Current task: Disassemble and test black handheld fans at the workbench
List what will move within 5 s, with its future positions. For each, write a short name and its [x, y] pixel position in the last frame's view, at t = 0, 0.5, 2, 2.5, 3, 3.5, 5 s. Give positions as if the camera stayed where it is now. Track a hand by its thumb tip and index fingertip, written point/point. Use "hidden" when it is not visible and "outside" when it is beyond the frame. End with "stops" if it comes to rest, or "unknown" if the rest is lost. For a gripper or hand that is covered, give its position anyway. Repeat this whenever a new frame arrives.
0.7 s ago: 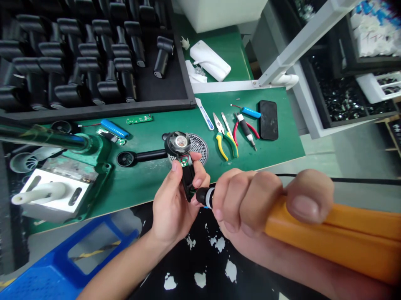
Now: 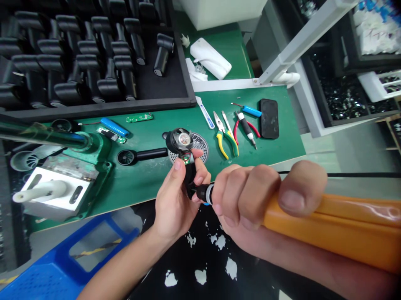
orange electric screwdriver: [298, 215] [319, 224] [288, 122] stops
opened black fan body with motor: [184, 157] [184, 158] [197, 125] [153, 153] [121, 166] [132, 139] [158, 150]
circuit board with blue battery: [194, 192] [193, 188] [195, 166] [184, 173] [166, 174] [174, 155] [147, 178]
red-handled wire cutters: [245, 125] [245, 125] [245, 125] [245, 125] [245, 125] [245, 125] [255, 107]
left hand: [180, 157]/[202, 154] [182, 157]/[200, 153] [168, 133]/[190, 132] [157, 161]/[168, 154] [127, 161]/[145, 157] [140, 141]/[158, 139] [160, 156]/[158, 155]

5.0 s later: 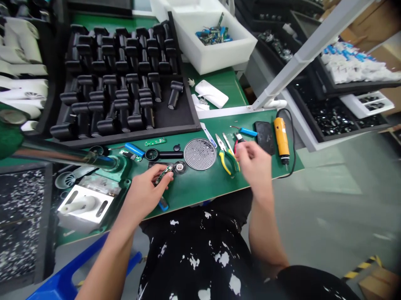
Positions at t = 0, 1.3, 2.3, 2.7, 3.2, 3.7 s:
circuit board with blue battery: [162, 193] [155, 178] [160, 178] [162, 181] [164, 182] [151, 172]
red-handled wire cutters: [240, 142] [208, 173] [181, 182] [181, 183] [182, 182] [243, 146]
left hand: [173, 173]/[171, 173] [170, 172]/[168, 172] [168, 176]/[169, 173] [169, 177]/[169, 176] [169, 177]/[168, 180] [159, 173]/[156, 168]
right hand: [232, 150]/[228, 152] [213, 164]/[215, 177] [178, 186]/[186, 194] [183, 184]/[186, 195] [182, 183]/[183, 196] [236, 155]/[234, 154]

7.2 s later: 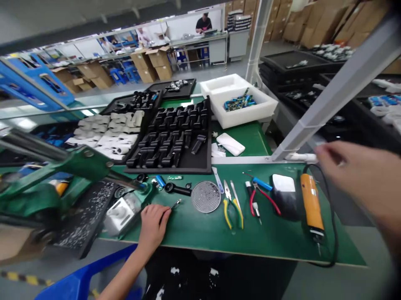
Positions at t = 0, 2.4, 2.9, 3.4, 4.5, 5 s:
circuit board with blue battery: [174, 206] [236, 166] stops
black handheld fan: [199, 143] [192, 149] [191, 215] [209, 208] [202, 205] [204, 211]
right hand: [307, 163]/[305, 165] [185, 146]/[190, 143] [194, 221]/[195, 211] [209, 222]/[205, 211] [197, 222]/[203, 205] [201, 219]/[203, 206]

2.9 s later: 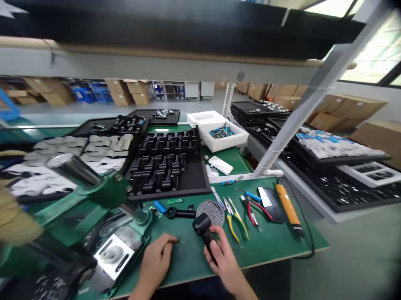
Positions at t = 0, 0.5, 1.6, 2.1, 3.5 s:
black handheld fan: [206, 234] [222, 232] [216, 240] [218, 237] [216, 233]
right hand: [214, 236]/[208, 229] [225, 235]/[217, 227] [215, 238]/[214, 222] [217, 235]/[214, 222] [218, 236]/[215, 222]

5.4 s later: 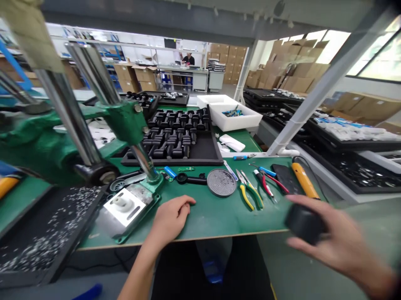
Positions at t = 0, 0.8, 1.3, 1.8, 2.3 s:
black handheld fan: hidden hidden [242, 204] [234, 216] [225, 238]
left hand: [186, 204]/[194, 204] [187, 204]/[194, 205] [187, 203]/[193, 204] [195, 202]/[198, 201] [224, 236]/[224, 214]

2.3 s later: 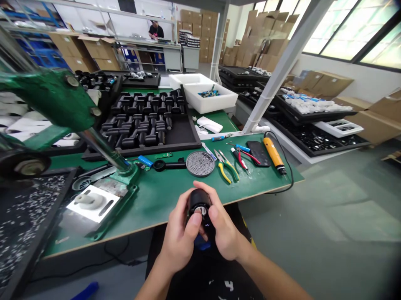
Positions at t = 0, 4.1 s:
black handheld fan: [200, 212] [190, 203]
left hand: [199, 210]/[199, 191] [198, 198]/[199, 193]

